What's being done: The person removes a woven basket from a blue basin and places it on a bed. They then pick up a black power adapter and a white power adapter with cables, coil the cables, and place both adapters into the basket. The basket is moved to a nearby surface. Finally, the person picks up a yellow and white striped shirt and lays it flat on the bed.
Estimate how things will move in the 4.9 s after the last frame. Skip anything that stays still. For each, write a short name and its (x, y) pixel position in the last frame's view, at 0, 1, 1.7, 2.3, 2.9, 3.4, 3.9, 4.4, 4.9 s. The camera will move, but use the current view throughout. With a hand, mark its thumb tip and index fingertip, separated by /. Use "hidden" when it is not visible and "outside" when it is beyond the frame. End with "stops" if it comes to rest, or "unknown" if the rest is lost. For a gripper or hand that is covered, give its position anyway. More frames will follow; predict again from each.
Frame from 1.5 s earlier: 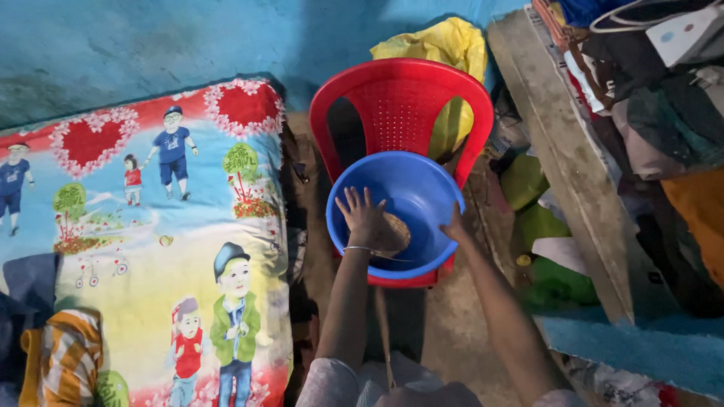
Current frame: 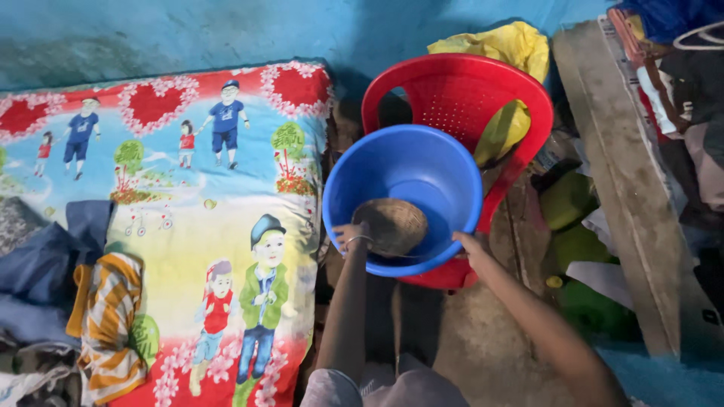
blue plastic basin: (403, 200) (278, 184) (217, 171) (206, 143) (217, 136) stops
small woven basket: (390, 226) (265, 228) (201, 211) (192, 173) (208, 159) (212, 159) (176, 147) (41, 211) outside
left hand: (365, 221)/(329, 230) (239, 242)/(202, 244) (188, 238)/(167, 251) (191, 200)/(176, 210) (185, 209)/(175, 220) (170, 230)/(159, 243) (161, 241)/(150, 253) (68, 251)/(78, 275) (26, 341)/(33, 341)
right hand: (451, 232)/(453, 232) (336, 212)/(340, 211) (260, 186)/(264, 182) (245, 145)/(249, 145) (221, 149)/(210, 146) (232, 173)/(224, 171) (183, 149)/(184, 146) (92, 221)/(82, 220) (56, 326)/(30, 323)

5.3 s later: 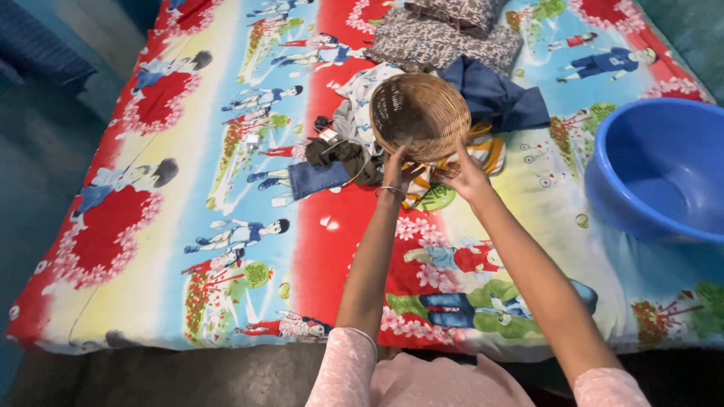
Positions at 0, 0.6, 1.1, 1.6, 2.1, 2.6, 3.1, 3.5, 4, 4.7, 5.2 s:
small woven basket: (420, 116) (395, 143) (370, 155) (322, 167) (368, 188) (395, 204) (395, 192) stops
black power adapter with cable: (322, 122) (322, 122) (322, 122) (322, 122) (322, 122) (322, 122) (322, 122) (322, 122) (322, 122) (322, 122) (280, 87)
left hand: (404, 145)/(409, 146) (383, 172)/(385, 171) (357, 186)/(355, 181) (303, 191)/(299, 190) (299, 196)/(300, 193) (289, 175)/(289, 172) (285, 157)/(283, 156) (270, 144)/(269, 143) (279, 127)/(281, 130) (279, 147)/(279, 149) (276, 131)/(276, 131)
right hand: (460, 137)/(446, 143) (425, 166)/(427, 158) (395, 181)/(393, 172) (345, 190)/(378, 170) (376, 196)/(412, 182) (425, 175)/(458, 191) (366, 157)/(371, 135) (341, 130)/(344, 113) (325, 111)/(327, 102) (316, 116)/(320, 117) (294, 77)/(294, 84)

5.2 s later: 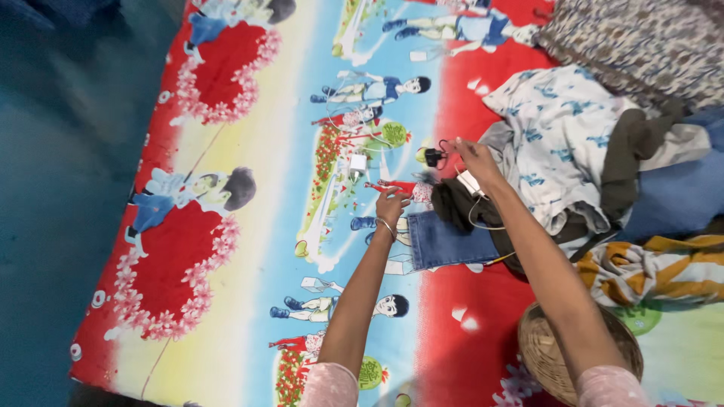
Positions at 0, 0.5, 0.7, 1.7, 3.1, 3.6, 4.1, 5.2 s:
black power adapter with cable: (433, 156) (416, 178) (417, 198) (439, 201) (451, 211) (456, 222) (455, 236) (483, 195)
left hand: (402, 194)/(399, 187) (426, 184)/(385, 160) (432, 217)/(420, 204) (444, 216)/(442, 204) (450, 233)/(449, 212) (453, 250)/(457, 228) (460, 287)/(472, 267) (467, 252)/(468, 227)
right hand: (456, 140)/(448, 143) (466, 181)/(437, 185) (481, 215)/(462, 212) (487, 274)/(456, 243) (488, 291)/(489, 282) (475, 308)/(488, 292) (471, 334)/(491, 301) (492, 239)/(483, 234)

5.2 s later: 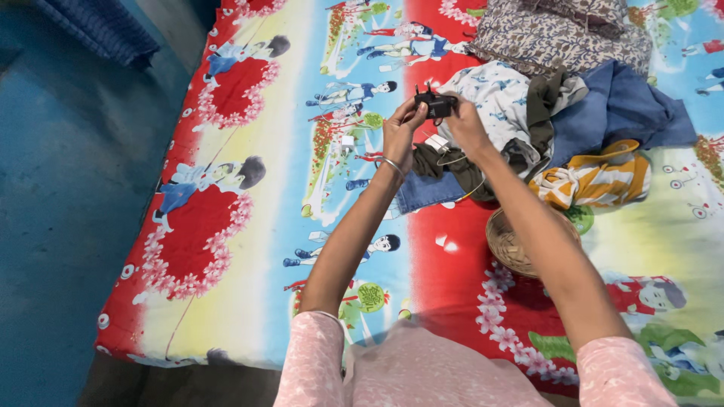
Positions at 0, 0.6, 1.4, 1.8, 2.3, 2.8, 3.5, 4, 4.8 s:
black power adapter with cable: (436, 105) (413, 94) (435, 111) (459, 126) (461, 112) (458, 109) (525, 161) (522, 237) (497, 240)
left hand: (425, 107)/(424, 96) (404, 94)/(402, 86) (430, 116)/(428, 94) (445, 129)/(448, 107) (446, 117)/(442, 99) (444, 113)/(440, 104) (503, 168)/(490, 154) (491, 202)/(487, 195) (449, 200)/(447, 197)
right hand: (441, 108)/(435, 106) (414, 140)/(409, 142) (440, 103)/(448, 99) (461, 91)/(470, 89) (466, 110)/(458, 98) (452, 130)/(444, 118) (508, 170)/(508, 171) (507, 237)/(521, 232) (490, 241)/(503, 240)

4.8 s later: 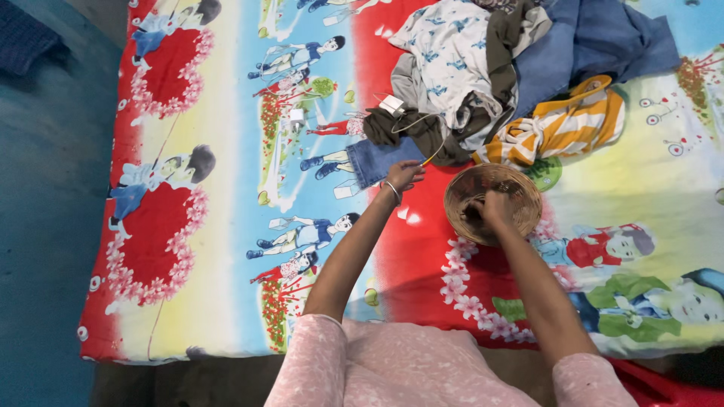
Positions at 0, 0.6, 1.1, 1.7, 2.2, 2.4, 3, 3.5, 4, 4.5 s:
white power adapter with cable: (391, 104) (391, 104) (391, 104) (353, 96) (339, 239) (355, 243) (344, 156) (359, 139) (364, 110) (380, 102)
left hand: (420, 168)/(419, 162) (394, 158)/(394, 153) (375, 147)/(374, 143) (383, 106)/(349, 89) (393, 140)/(398, 152) (389, 186)/(391, 188) (350, 108)/(354, 109) (351, 81)/(355, 77) (367, 126)/(364, 105) (369, 115)/(372, 91)
right hand: (471, 202)/(485, 199) (430, 153)/(425, 141) (405, 151)/(405, 124) (368, 31)/(361, 39) (388, 3)/(371, 15) outside (408, 71)/(430, 8) (360, 110)/(359, 108) (366, 64)/(365, 54) (376, 67)/(365, 58)

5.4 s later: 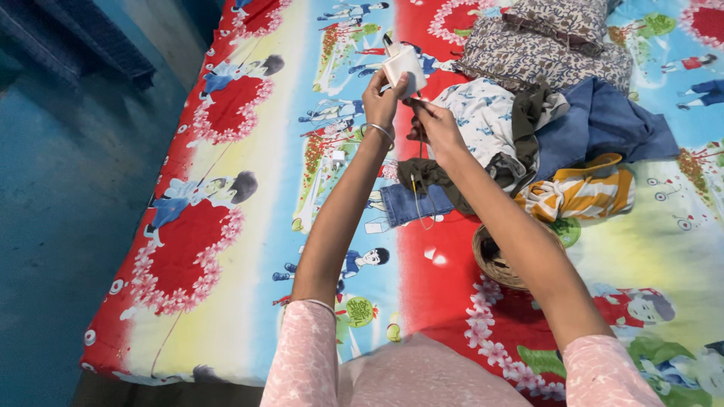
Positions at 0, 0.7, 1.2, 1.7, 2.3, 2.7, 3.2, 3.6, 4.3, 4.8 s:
white power adapter with cable: (403, 71) (429, 78) (440, 72) (434, 94) (447, 109) (446, 116) (446, 117) (445, 121) (427, 106) (419, 108)
left hand: (405, 75)/(396, 68) (429, 90)/(415, 63) (428, 91)/(429, 57) (428, 106)/(424, 80) (441, 119)/(444, 93) (441, 123)/(445, 102) (439, 122)/(444, 110) (437, 125)/(444, 117) (425, 109)/(427, 107) (417, 110)/(412, 105)
right hand: (417, 109)/(406, 106) (423, 120)/(419, 123) (437, 112)/(436, 120) (454, 86)/(450, 89) (461, 83)/(463, 74) (460, 84)/(456, 78) (462, 86)/(458, 83) (465, 93)/(456, 90) (440, 134)/(434, 132) (431, 140)/(427, 142)

